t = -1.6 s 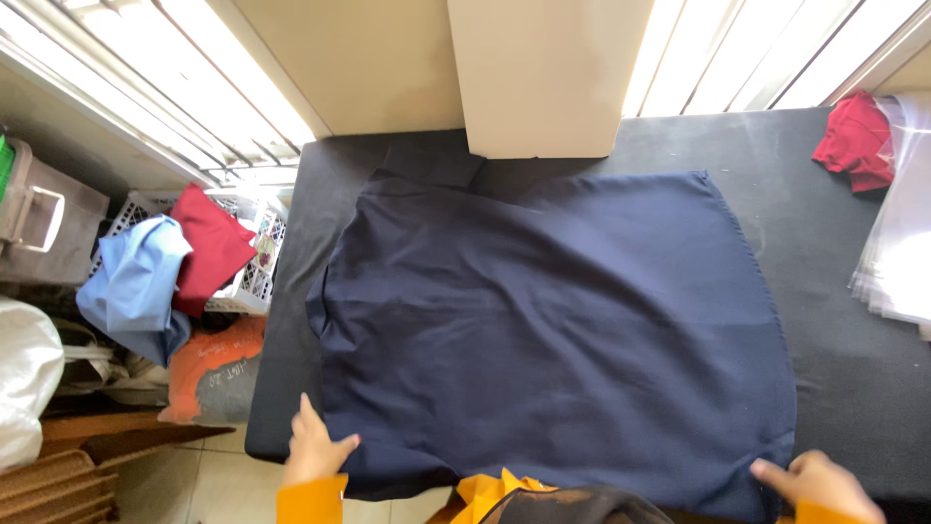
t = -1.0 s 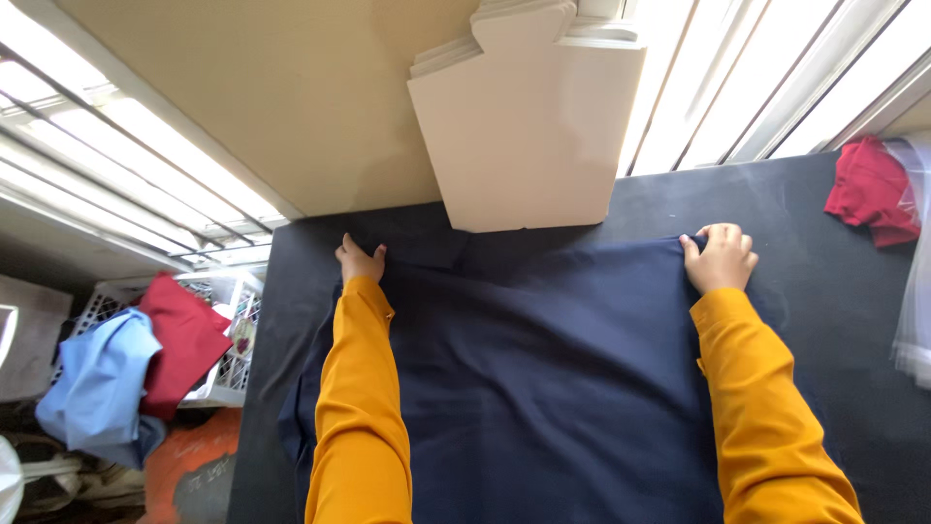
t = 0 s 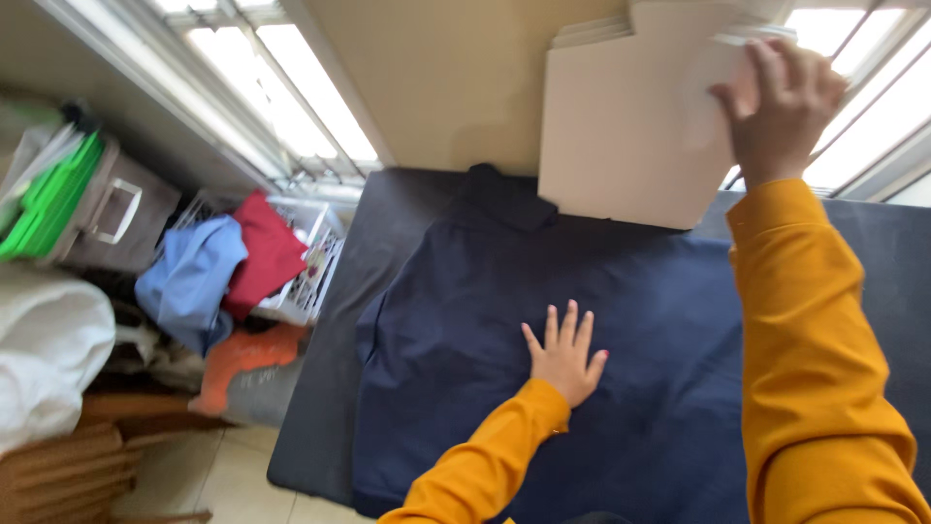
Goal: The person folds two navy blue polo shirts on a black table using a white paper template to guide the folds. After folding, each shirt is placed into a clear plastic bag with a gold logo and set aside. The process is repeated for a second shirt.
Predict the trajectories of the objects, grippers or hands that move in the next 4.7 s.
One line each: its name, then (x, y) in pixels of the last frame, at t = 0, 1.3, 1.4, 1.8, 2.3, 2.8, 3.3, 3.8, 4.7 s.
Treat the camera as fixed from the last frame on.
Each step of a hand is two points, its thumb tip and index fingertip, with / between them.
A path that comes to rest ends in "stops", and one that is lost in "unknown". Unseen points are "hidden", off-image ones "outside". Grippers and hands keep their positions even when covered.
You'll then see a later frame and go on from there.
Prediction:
navy blue polo shirt: (596, 364) (612, 343) (608, 349) (617, 373) (617, 368) (490, 402) (660, 365) (630, 371) (618, 379)
white paper folding template: (637, 128) (645, 433) (656, 431) (673, 438) (682, 439) (683, 389) (523, 351) (491, 349) (474, 366)
left hand: (602, 356)/(585, 314) (393, 319)/(365, 298) (397, 313)/(368, 290) (389, 304)/(390, 284) (395, 311)/(392, 290) (396, 314)/(402, 279) (393, 319)/(399, 285) (405, 313)/(393, 280) (389, 322)/(368, 295)
right hand: (722, 98)/(758, 55) (592, 364)/(595, 333) (631, 399)/(668, 366) (703, 482)/(819, 485) (736, 485)/(829, 493) (763, 487)/(799, 459) (613, 403)/(638, 370) (573, 390)/(600, 359) (548, 404)/(583, 412)

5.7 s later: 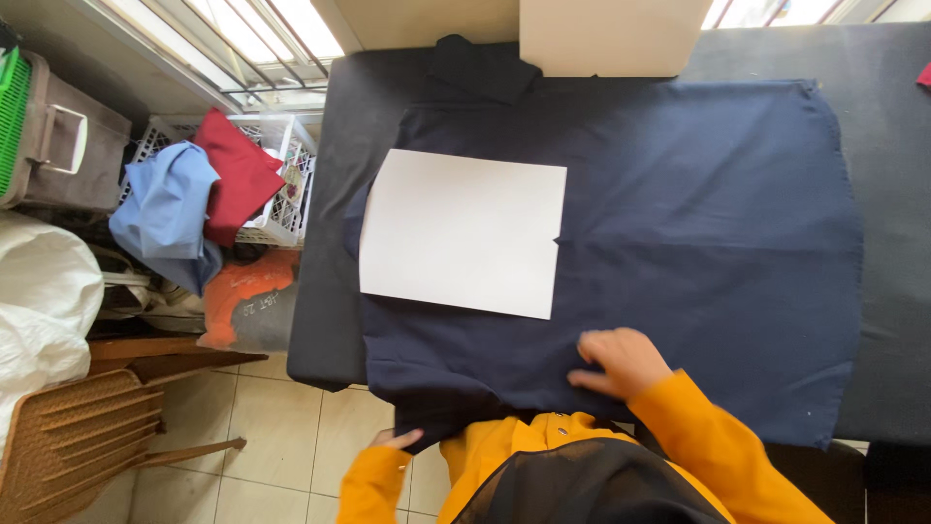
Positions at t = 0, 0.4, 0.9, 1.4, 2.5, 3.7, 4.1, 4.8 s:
navy blue polo shirt: (604, 255) (595, 249) (608, 232) (599, 225) (599, 217) (616, 240) (616, 244) (628, 242)
left hand: (421, 426)/(418, 435) (319, 385)/(334, 382) (355, 190)/(360, 189) (408, 224)/(393, 221) (482, 283)/(470, 246) (406, 324)/(356, 302) (425, 275)/(410, 268) (449, 220)/(483, 233)
right hand: (573, 374)/(595, 354) (725, 435)/(722, 413) (807, 291)/(819, 285) (801, 270)/(807, 285) (684, 295)/(709, 268) unknown

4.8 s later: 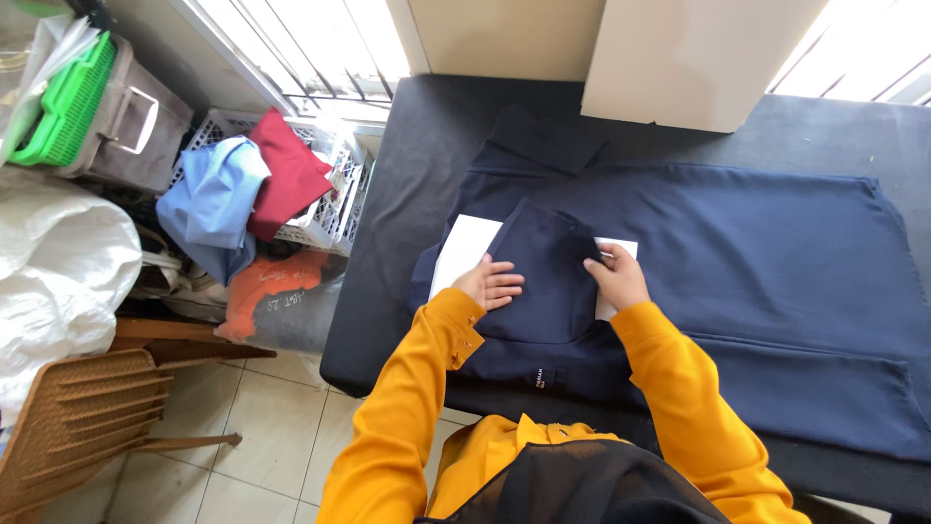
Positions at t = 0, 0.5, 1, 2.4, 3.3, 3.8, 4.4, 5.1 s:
navy blue polo shirt: (669, 291) (677, 299) (677, 292) (676, 317) (649, 335) (644, 331) (642, 330) (678, 320)
left hand: (493, 247)/(522, 264) (509, 281)/(495, 252) (499, 265)/(492, 228) (511, 154)/(501, 155) (444, 319)/(433, 312) (582, 261)/(589, 236) (612, 286)/(608, 249) (487, 285)/(455, 258)
right hand: (583, 256)/(588, 246) (608, 316)/(590, 307) (597, 285)/(594, 266) (797, 207)/(797, 190) (874, 354)/(859, 349) (673, 262)/(678, 238) (827, 308)/(871, 288) (564, 261)/(578, 243)

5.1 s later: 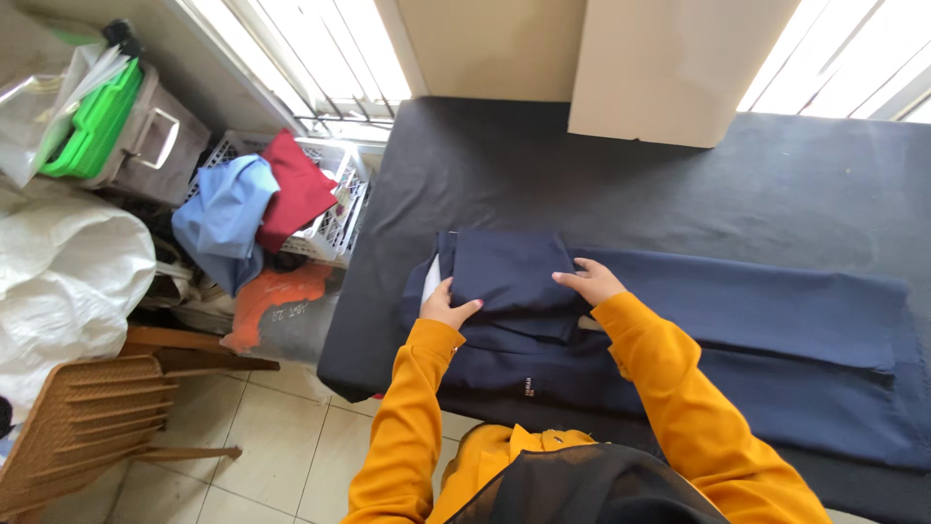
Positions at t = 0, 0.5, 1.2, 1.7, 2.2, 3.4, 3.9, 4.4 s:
navy blue polo shirt: (669, 335) (658, 341) (661, 344) (676, 339) (677, 344) (683, 353) (630, 358) (625, 344)
left hand: (481, 299)/(451, 273) (473, 371)/(465, 359) (480, 332)/(479, 301) (549, 302)/(536, 265) (548, 314)/(537, 279) (546, 330)/(539, 294) (552, 398)/(548, 329) (554, 368)/(549, 330)
right hand: (557, 276)/(571, 259) (590, 367)/(572, 361) (580, 321)/(593, 309) (545, 268)/(544, 259) (540, 274)/(545, 271) (556, 287)/(549, 252) (858, 392)/outside (836, 359)/(883, 367)

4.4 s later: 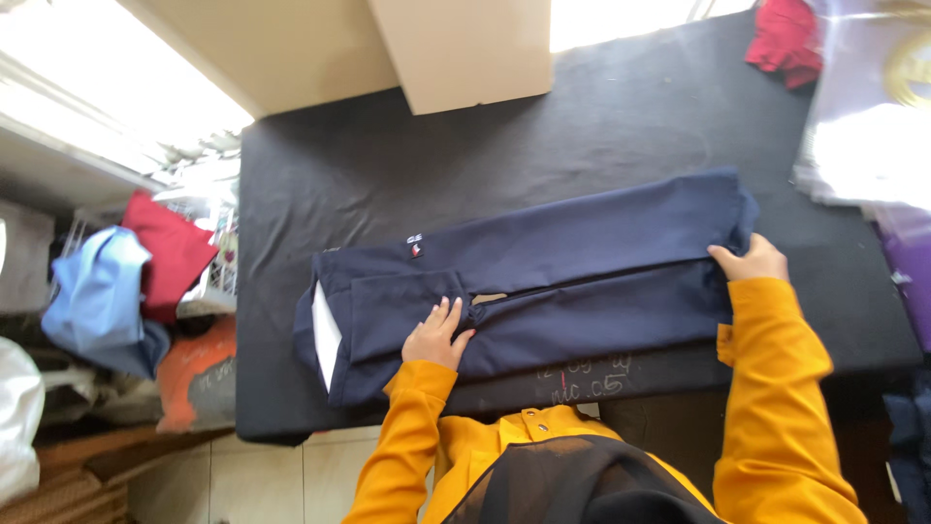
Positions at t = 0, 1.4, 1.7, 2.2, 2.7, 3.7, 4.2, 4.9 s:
navy blue polo shirt: (531, 288) (419, 301) (410, 297) (415, 277) (413, 299) (328, 191) (422, 273) (415, 272)
small white sticker: hidden hidden hidden hidden hidden (452, 150) (518, 311) (512, 315)
left hand: (473, 332)/(457, 299) (372, 377)/(340, 385) (385, 369)/(365, 354) (389, 352)/(388, 342) (354, 355)/(344, 376) (296, 318)/(299, 295) (367, 359)/(385, 345) (491, 320)/(516, 293)
right hand: (705, 240)/(744, 234) (338, 244)/(332, 222) (336, 244)/(326, 233) (357, 215)/(354, 209) (330, 256)/(330, 240) (472, 180)/(436, 183) (551, 316)/(535, 306) (521, 306)/(520, 296)

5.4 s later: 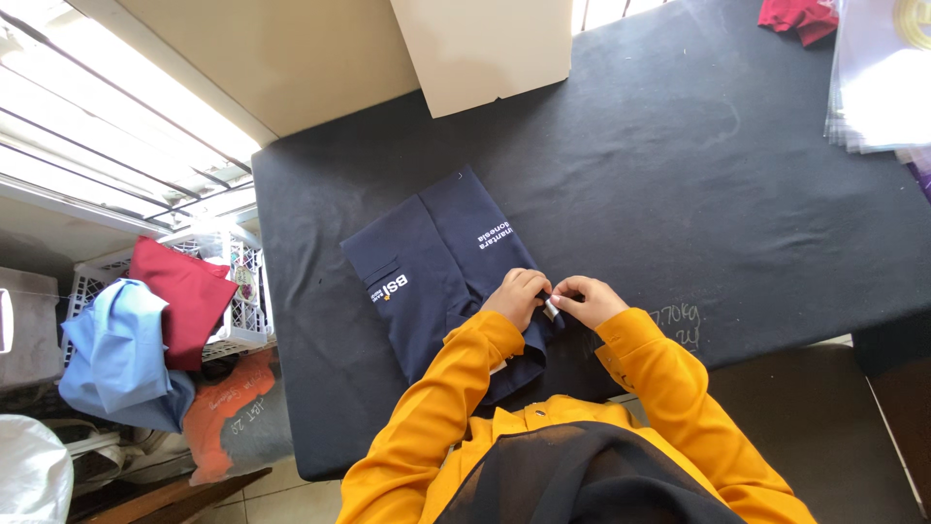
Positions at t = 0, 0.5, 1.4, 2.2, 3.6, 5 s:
navy blue polo shirt: (444, 277) (443, 275) (440, 271) (442, 278) (699, 268) (729, 252)
small white sticker: (550, 307) (550, 309) (533, 276) (502, 276) (764, 267) (764, 267)
clear plastic bag with gold logo: (884, 76) (884, 76) (884, 76) (884, 76) (884, 76) (638, 130)
left hand: (541, 304)/(547, 290) (537, 296)/(550, 285) (488, 277)/(505, 254) (500, 282)/(455, 241) (635, 335)/(597, 288) (547, 237)/(541, 223)
right hand: (552, 299)/(555, 295) (561, 301)/(560, 297) (544, 279)/(548, 275) (506, 268)/(524, 239) (774, 294)/(793, 285) (604, 216)/(601, 211)

